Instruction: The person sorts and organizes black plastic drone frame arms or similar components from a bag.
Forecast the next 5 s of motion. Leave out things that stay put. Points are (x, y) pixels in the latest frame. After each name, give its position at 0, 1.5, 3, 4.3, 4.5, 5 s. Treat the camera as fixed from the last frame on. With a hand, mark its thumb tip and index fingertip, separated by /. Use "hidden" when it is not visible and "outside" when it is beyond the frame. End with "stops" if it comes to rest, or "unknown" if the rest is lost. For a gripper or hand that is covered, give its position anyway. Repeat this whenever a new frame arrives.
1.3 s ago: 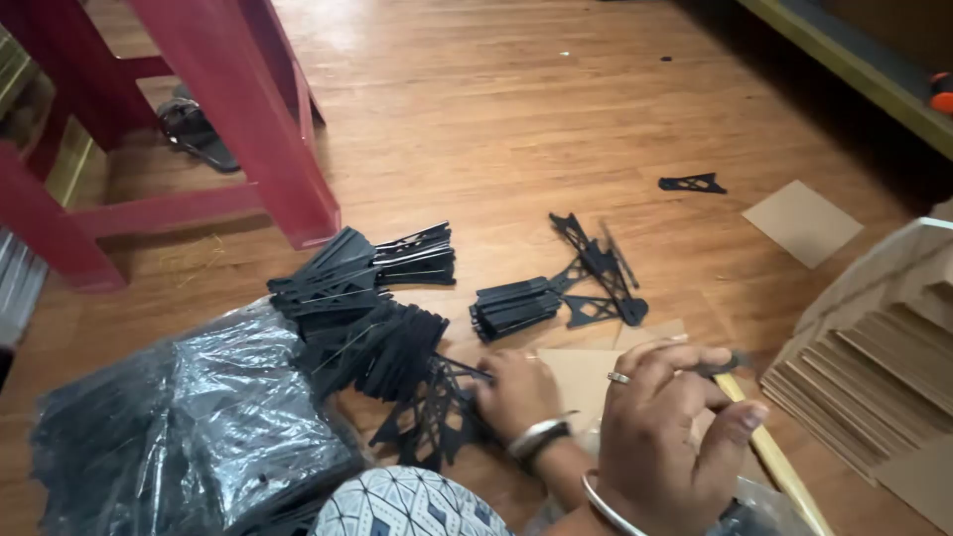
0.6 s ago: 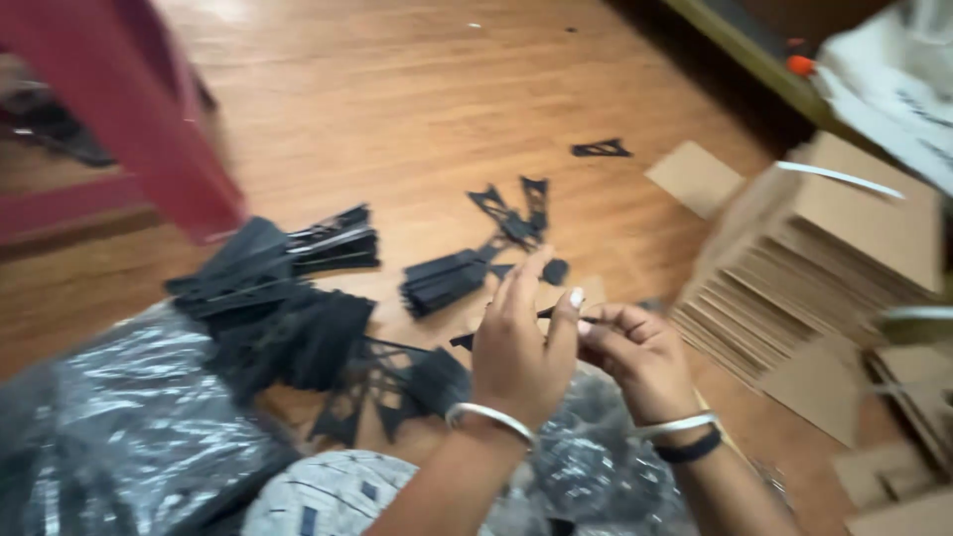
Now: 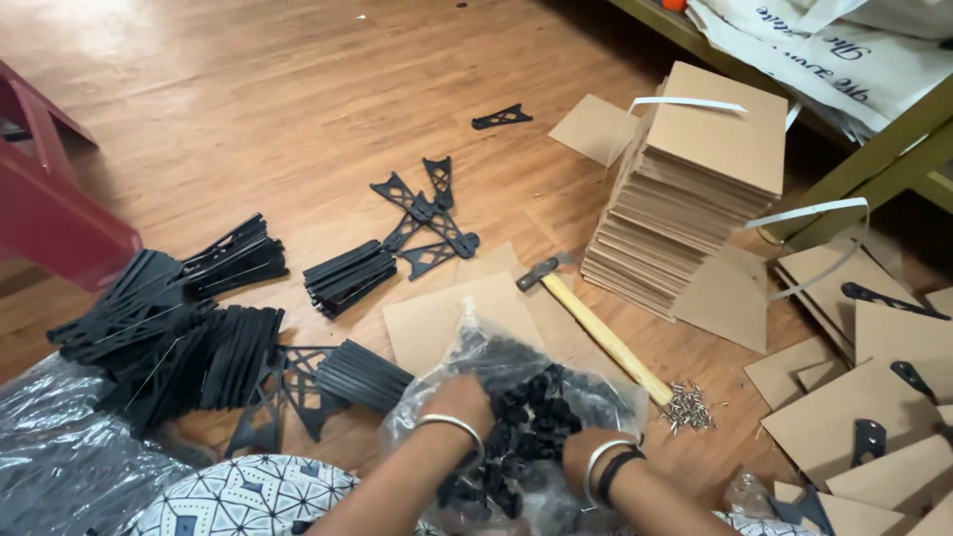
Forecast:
black plastic lattice arm: hidden (513, 417) (515, 430) (535, 442) (532, 428) (527, 426)
left hand: (481, 405)/(474, 399) (528, 402)/(533, 394) (530, 398)/(518, 395) (533, 409)/(521, 403) (533, 395)/(526, 391) (539, 374)/(539, 379)
right hand: (572, 469)/(576, 468) (547, 374)/(538, 365) (536, 385)/(537, 384) (530, 390)/(544, 388) (535, 378)/(540, 372) (539, 383)/(521, 369)

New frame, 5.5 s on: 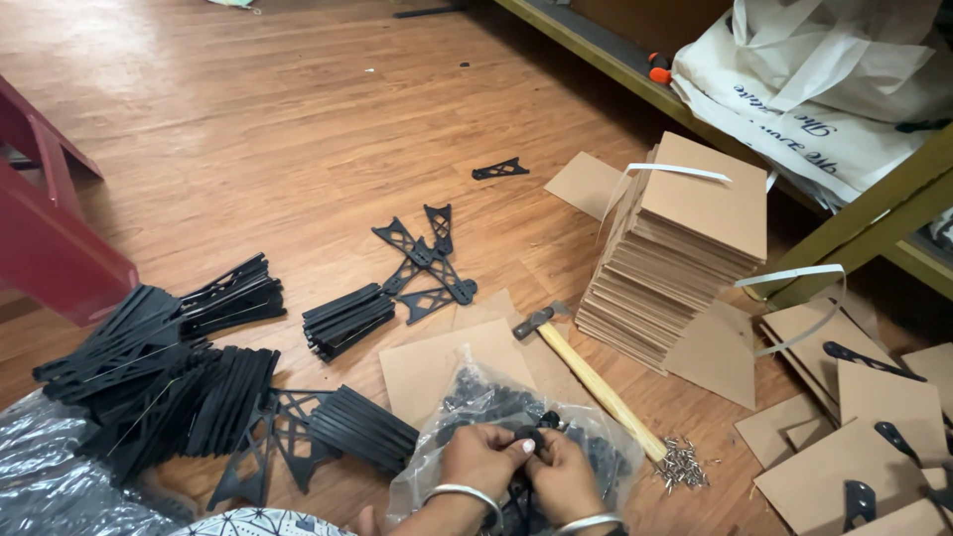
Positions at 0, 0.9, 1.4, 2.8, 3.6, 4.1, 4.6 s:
black plastic lattice arm: (520, 496) (526, 475) (517, 478) (514, 498) (504, 481) (497, 484) (508, 494)
small black plastic hinge clip: hidden (556, 392) (541, 410) (533, 418) (548, 392) (525, 411) (519, 432)
left hand: (526, 446)/(512, 444) (534, 440)/(543, 422) (526, 420)/(533, 429) (529, 432)/(520, 431) (514, 435)/(512, 428) (510, 423)/(514, 417) (517, 449)/(515, 446)
right hand: (520, 450)/(516, 436) (581, 397)/(565, 392) (563, 417)/(548, 413) (546, 408)/(549, 423) (570, 395)/(559, 383) (543, 414)/(532, 403) (534, 432)/(525, 420)

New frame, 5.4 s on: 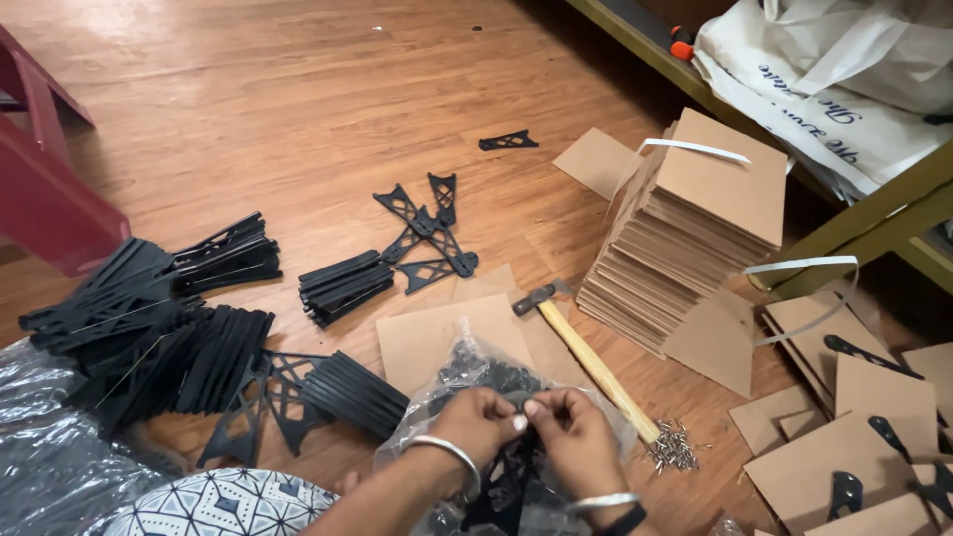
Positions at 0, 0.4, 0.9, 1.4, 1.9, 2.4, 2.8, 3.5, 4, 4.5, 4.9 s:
black plastic lattice arm: (503, 476) (513, 476) (521, 459) (504, 224) stops
black plastic lattice arm: (238, 423) (238, 423) (238, 423) (238, 423) (234, 477) (579, 471) (555, 484) (601, 514) (603, 525) outside outside
left hand: (523, 421)/(516, 425) (533, 413)/(520, 423) (526, 400)/(507, 386) (423, 307)/(433, 311) (425, 300)/(430, 312) (566, 382)/(554, 383) (555, 377)/(578, 421) (615, 496)/(620, 483) (616, 488)/(620, 475) (605, 471)/(601, 471) (599, 470)/(595, 463)
right hand: (532, 405)/(532, 405) (523, 426)/(512, 421) (521, 414)/(512, 420) (441, 318)/(430, 316) (281, 407)/(304, 364) (586, 426)/(586, 396) (553, 471)/(564, 466) (658, 451)/(646, 429) (632, 458)/(617, 436) (623, 470)/(611, 451) (621, 466)/(609, 446)

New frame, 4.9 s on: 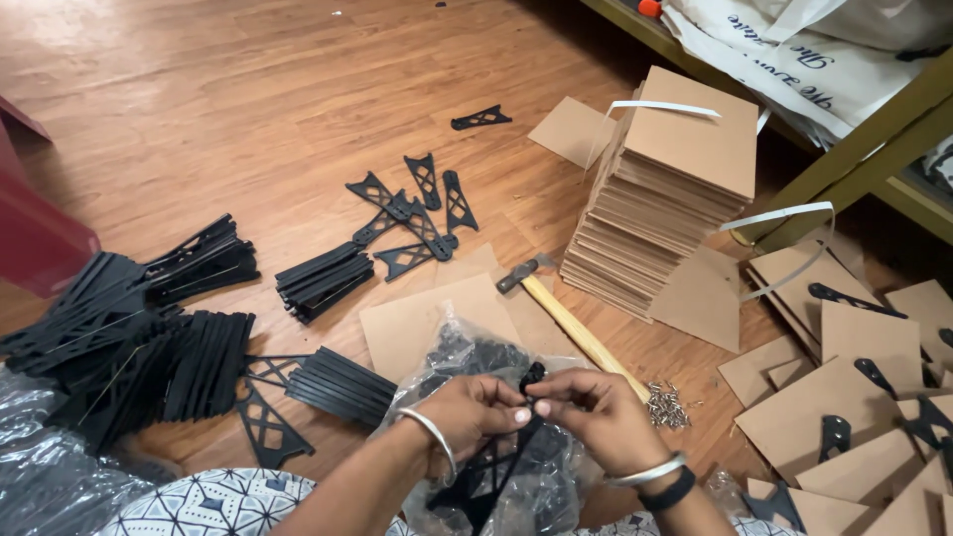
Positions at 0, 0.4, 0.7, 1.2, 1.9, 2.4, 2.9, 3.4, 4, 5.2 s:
black plastic lattice arm: (488, 471) (490, 479) (504, 481) (519, 448) (516, 444) (546, 399) (382, 123) stops
black plastic lattice arm: (272, 369) (272, 369) (272, 369) (272, 369) (272, 369) (272, 369) (272, 369) (332, 333) (445, 322) (515, 398)
small black plastic hinge clip: (533, 377) (538, 376) (538, 375) (536, 375) (540, 373) (534, 361) (448, 248) (361, 134) stops
left hand: (524, 415)/(523, 410) (532, 435)/(520, 428) (534, 437)/(519, 434) (520, 387)/(518, 392) (531, 396)/(515, 390) (523, 365)/(480, 348) (353, 233)/(353, 241) (323, 223)/(308, 227) (424, 287)/(429, 278) (503, 375)/(525, 372)
right hand: (542, 409)/(533, 393) (535, 422)/(532, 411) (536, 423)/(533, 413) (525, 402)/(517, 402) (524, 410)/(522, 406) (539, 409)/(548, 417) (415, 220)/(409, 237) (343, 270)/(357, 284) (513, 426)/(509, 420) (559, 354)/(552, 332)

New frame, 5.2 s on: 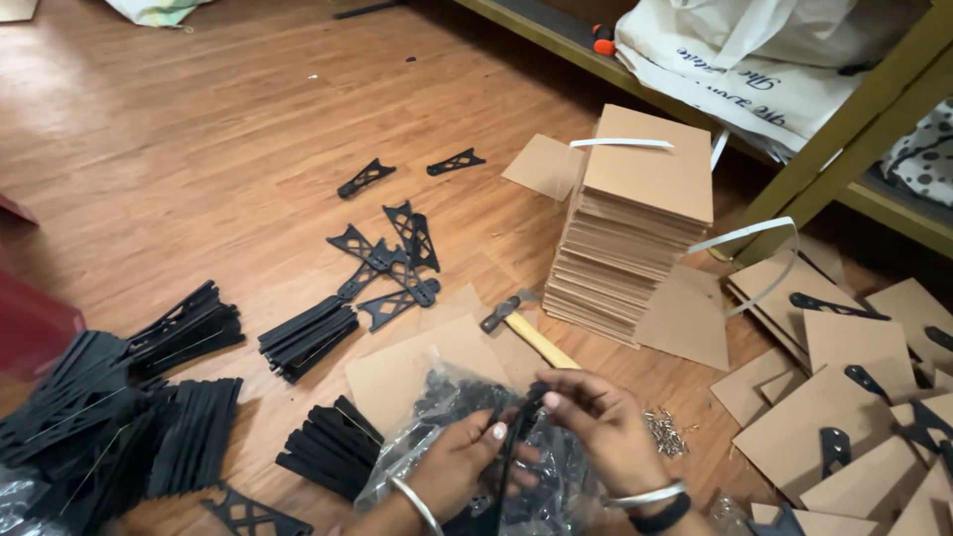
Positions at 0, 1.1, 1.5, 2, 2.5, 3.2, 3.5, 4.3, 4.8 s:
black plastic lattice arm: (514, 447) (503, 458) (506, 461) (503, 459) (502, 473) (514, 497) (507, 507) (508, 481) (504, 352)
left hand: (498, 425)/(521, 418) (503, 446)/(490, 447) (497, 440)/(488, 438) (492, 417)/(496, 420) (505, 437)/(500, 432) (512, 464)/(506, 455) (505, 462)/(500, 459) (489, 399)/(469, 443) (459, 384)/(435, 357)
right hand: (551, 400)/(542, 377) (502, 427)/(505, 428) (502, 423)/(504, 425) (506, 423)/(495, 430) (493, 433)/(483, 437) (505, 445)/(508, 438) (502, 441)/(518, 436) (493, 438)/(505, 432) (497, 307)/(506, 318)

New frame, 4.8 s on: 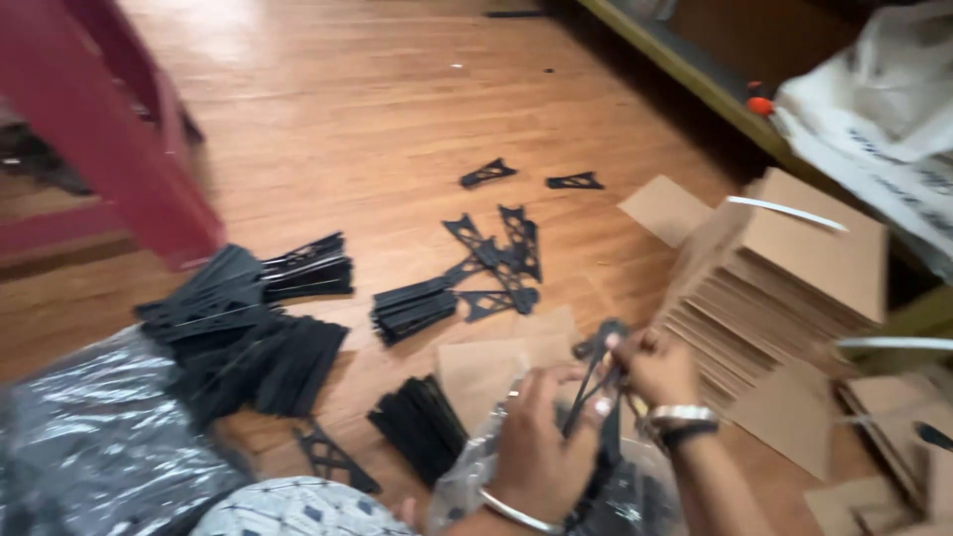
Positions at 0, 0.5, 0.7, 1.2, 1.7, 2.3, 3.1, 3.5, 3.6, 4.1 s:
black plastic lattice arm: (593, 384) (503, 241) stops
black plastic lattice arm: (332, 457) (332, 457) (310, 448) (571, 414) (557, 442) (544, 467) (556, 496) (550, 512) (549, 509) (556, 521)
clear bag of small black clips: (573, 476) (573, 476) (573, 476) (573, 476) (564, 497) (552, 500) (510, 464) stops
left hand: (594, 408)/(575, 373) (584, 368)/(575, 356) (555, 349)/(547, 340) (597, 386)/(599, 400) (530, 476)/(514, 405) (558, 434)/(546, 439) (576, 473)/(590, 466) (578, 468)/(581, 471) (579, 470)/(578, 471) (580, 479)/(571, 470)
right hand: (611, 339)/(616, 353) (347, 412)/(354, 388) (313, 456)/(324, 422) (564, 417)/(575, 387) outside (580, 494)/(581, 474) (603, 449)/(591, 428) (598, 458)/(584, 441) (599, 463)/(585, 445) (589, 459)/(587, 465)

